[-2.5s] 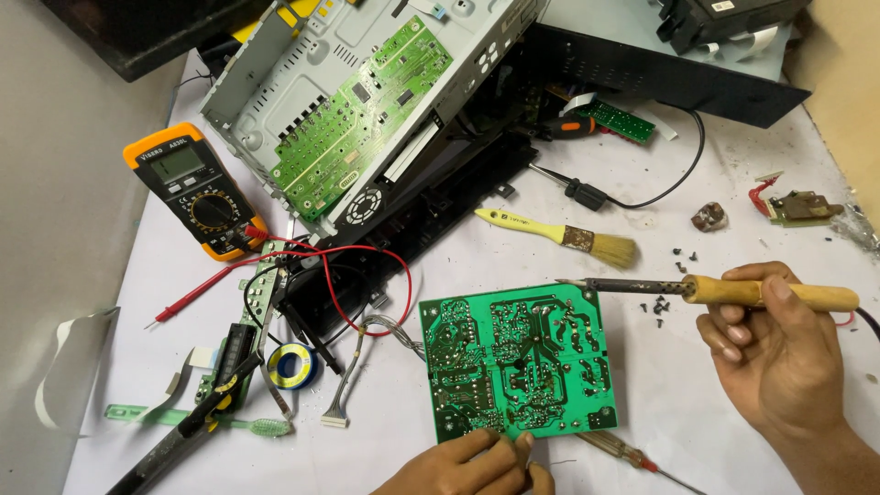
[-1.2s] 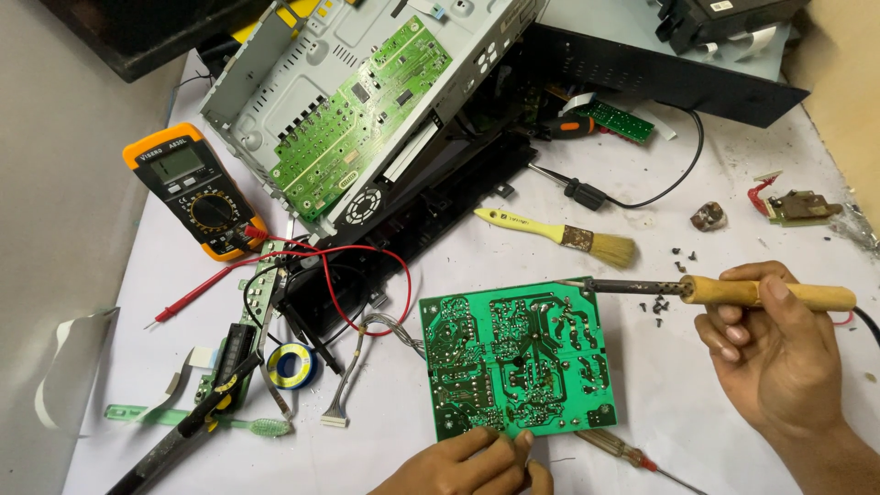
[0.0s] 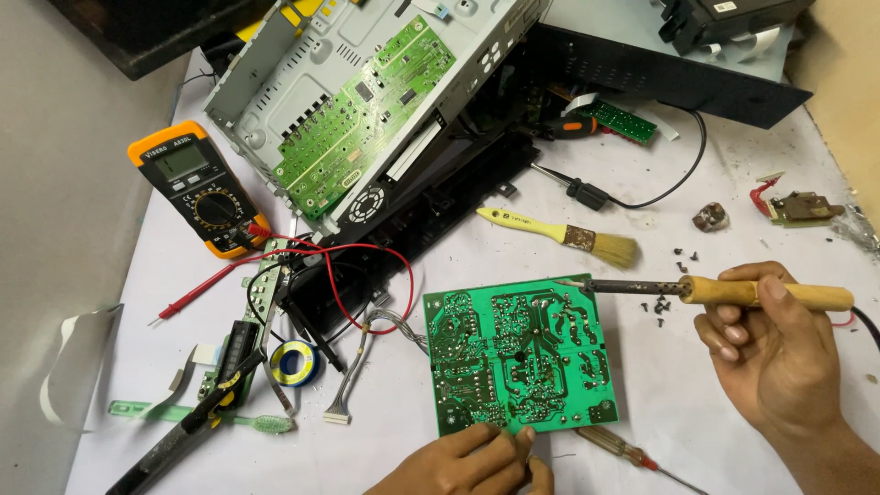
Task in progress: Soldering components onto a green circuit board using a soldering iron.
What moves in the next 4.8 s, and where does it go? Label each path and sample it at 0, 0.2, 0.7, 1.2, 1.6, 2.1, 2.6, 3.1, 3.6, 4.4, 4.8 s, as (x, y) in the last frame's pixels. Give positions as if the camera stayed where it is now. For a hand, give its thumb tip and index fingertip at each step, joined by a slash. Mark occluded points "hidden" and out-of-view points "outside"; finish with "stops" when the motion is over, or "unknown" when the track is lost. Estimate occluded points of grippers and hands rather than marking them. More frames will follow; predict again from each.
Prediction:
wooden-handled soldering iron: (705, 290) (705, 290) (704, 291) (700, 293) (698, 295) (698, 290) (695, 278) (714, 276) (717, 304) (705, 318) (707, 343)
square green circuit board: (520, 357) (520, 358) (521, 357) (521, 353) (521, 351) (522, 349) (526, 348) (527, 351) (539, 354) (521, 344) (523, 343)
left hand: (517, 454)/(524, 452) (516, 453)/(527, 443) (514, 452)/(525, 443) (511, 455)/(520, 446) (517, 457)/(521, 441) (530, 438)/(533, 449) (537, 434)/(542, 447) (553, 444)/(555, 438) (537, 427)/(537, 415) (496, 363)/(496, 354) (501, 361)/(499, 352)
right hand: (768, 280)/(735, 286) (766, 279)/(733, 286) (767, 278)/(733, 286) (763, 281)/(731, 287) (761, 281)/(728, 287) (759, 278)/(727, 285) (753, 268)/(723, 274) (798, 258)/(738, 269) (804, 283)/(741, 298) (784, 294)/(740, 306) (768, 322)/(743, 333)

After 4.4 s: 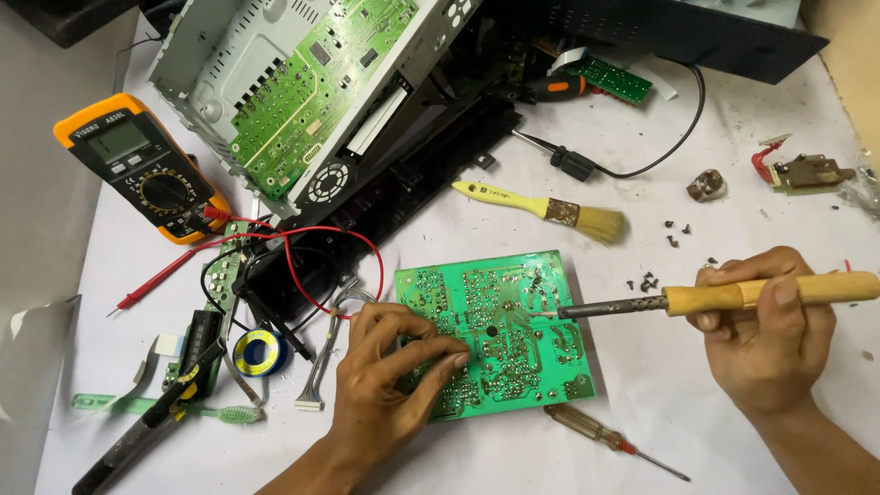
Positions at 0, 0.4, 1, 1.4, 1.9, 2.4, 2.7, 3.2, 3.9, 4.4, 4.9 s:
wooden-handled soldering iron: (693, 300) (694, 327) (685, 338) (677, 348) (670, 348) stops
right hand: (779, 276)/(732, 287) (760, 306)/(733, 316) (753, 324)/(725, 323) (735, 330)/(716, 331) (725, 327)/(713, 332) (720, 328)/(717, 365) (716, 327)/(708, 375) (720, 330)/(709, 334) (720, 329)/(710, 332) (717, 328)/(697, 346) (725, 338)/(712, 336)

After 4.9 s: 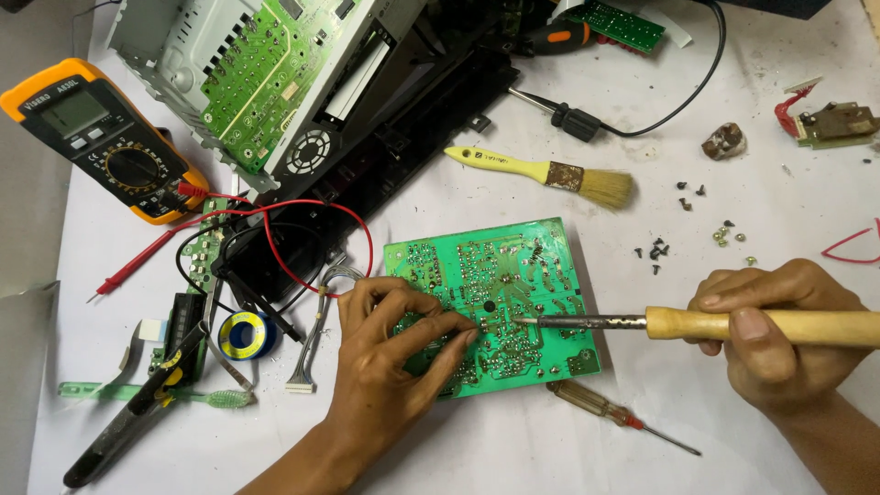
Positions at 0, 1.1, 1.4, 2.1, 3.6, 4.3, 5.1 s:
wooden-handled soldering iron: (681, 325) (678, 327) (682, 326) (725, 276) (728, 274) (695, 308) (676, 328)
left hand: (474, 330)/(469, 322) (475, 330)/(470, 322) (474, 329)/(469, 321) (467, 331)/(464, 323) (419, 330)/(418, 324) (434, 330)/(429, 320) (438, 332)/(435, 321)
right hand: (742, 307)/(727, 305) (740, 311)/(724, 305) (743, 311)/(722, 305) (808, 257)/(775, 264) (783, 256)/(765, 271) (740, 298)/(743, 302) (714, 323)/(718, 315)

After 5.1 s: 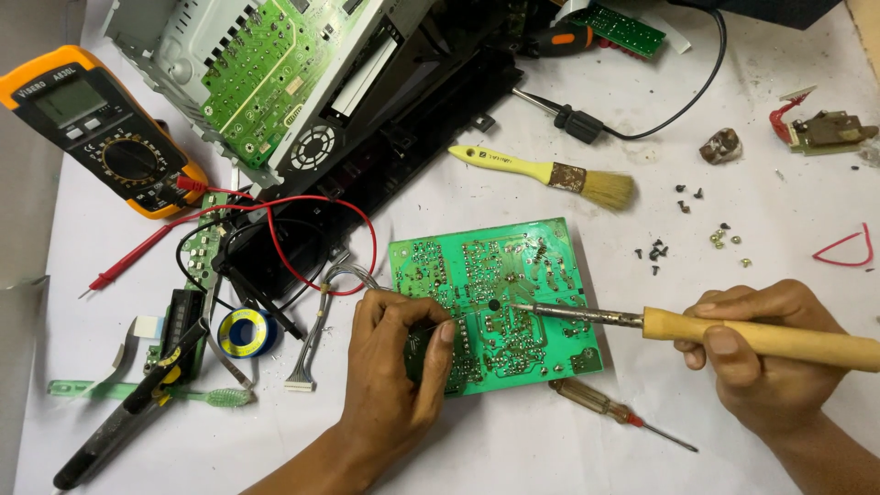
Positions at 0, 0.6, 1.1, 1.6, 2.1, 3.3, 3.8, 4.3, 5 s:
wooden-handled soldering iron: (677, 327) (668, 331) (669, 333) (669, 336) (678, 340) outside (875, 176) outside (871, 177)
left hand: (446, 329)/(441, 319) (447, 330)/(442, 319) (447, 328)/(442, 320) (449, 329)/(444, 321) (448, 328)/(443, 318) (535, 413)/(540, 412) (534, 412)/(535, 417) (532, 413)/(534, 420) (524, 427)/(526, 418)
right hand: (714, 322)/(717, 315) (705, 327)/(711, 317) (705, 328)/(710, 322) (705, 334)/(715, 326) (718, 338)/(717, 329) outside outside outside outside

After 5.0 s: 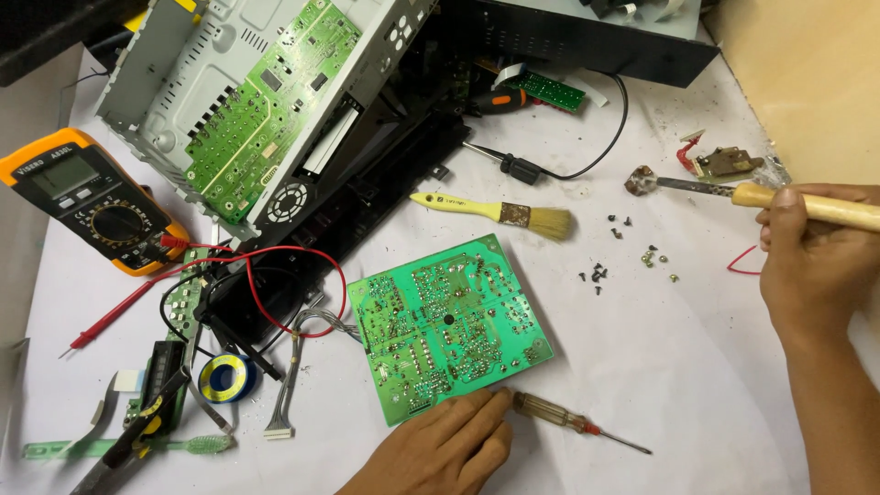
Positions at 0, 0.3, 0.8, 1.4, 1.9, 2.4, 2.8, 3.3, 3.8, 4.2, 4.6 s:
wooden-handled soldering iron: (760, 198) (761, 197) (757, 198) (781, 175) (610, 269) (591, 289) (596, 296) (594, 303) (605, 292) (597, 296) (595, 299)
left hand: (493, 442)/(495, 434) (492, 431)/(497, 431) (494, 430)/(499, 427) (496, 442)/(506, 444) (490, 444)/(498, 442) (475, 445)/(486, 441) (489, 443)/(508, 446) (491, 435)/(507, 435) stops
right hand: (792, 186)/(799, 196) (789, 186)/(803, 197) (787, 189)/(798, 198) (835, 205)/(825, 210) (643, 253)/(641, 259) (623, 277)/(622, 276) (627, 281)/(632, 281) (623, 295)/(634, 288) (636, 279)/(639, 280) (625, 281)/(629, 282) (626, 285)/(631, 283)

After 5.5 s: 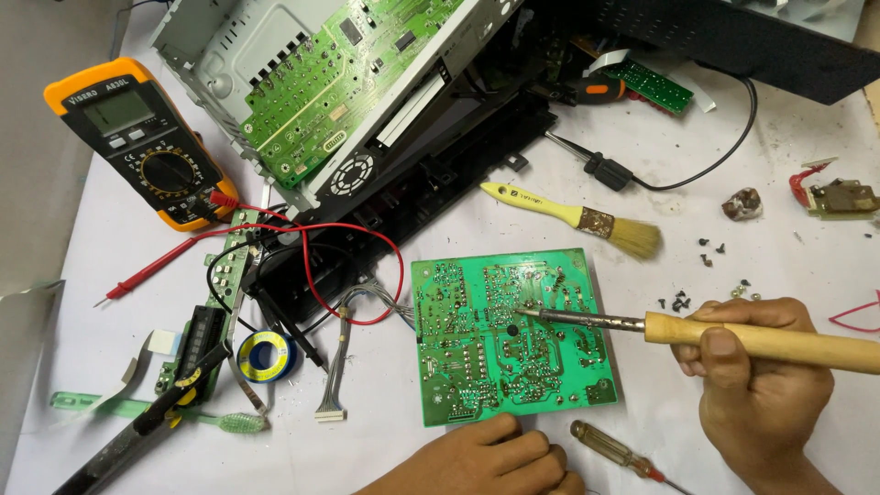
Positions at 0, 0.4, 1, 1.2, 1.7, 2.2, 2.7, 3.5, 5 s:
wooden-handled soldering iron: (677, 331) (677, 332) (691, 331) (695, 336) (698, 340) (681, 345) (705, 338) (695, 342) (702, 344)
left hand: (548, 466)/(557, 473) (548, 465)/(560, 473) (547, 466)/(555, 473) (547, 467)/(555, 471) (547, 469)/(551, 471) (549, 471)/(554, 472) (548, 473)/(564, 483) (558, 483)/(569, 484) (559, 487)/(571, 485)
right hand: (719, 326)/(725, 321) (718, 325)/(724, 322) (737, 325)/(736, 321) (744, 326)/(738, 324) (746, 330)/(744, 331) (723, 336)/(719, 334) (750, 325)/(744, 330) (737, 330)/(732, 330) (745, 333)/(744, 335)

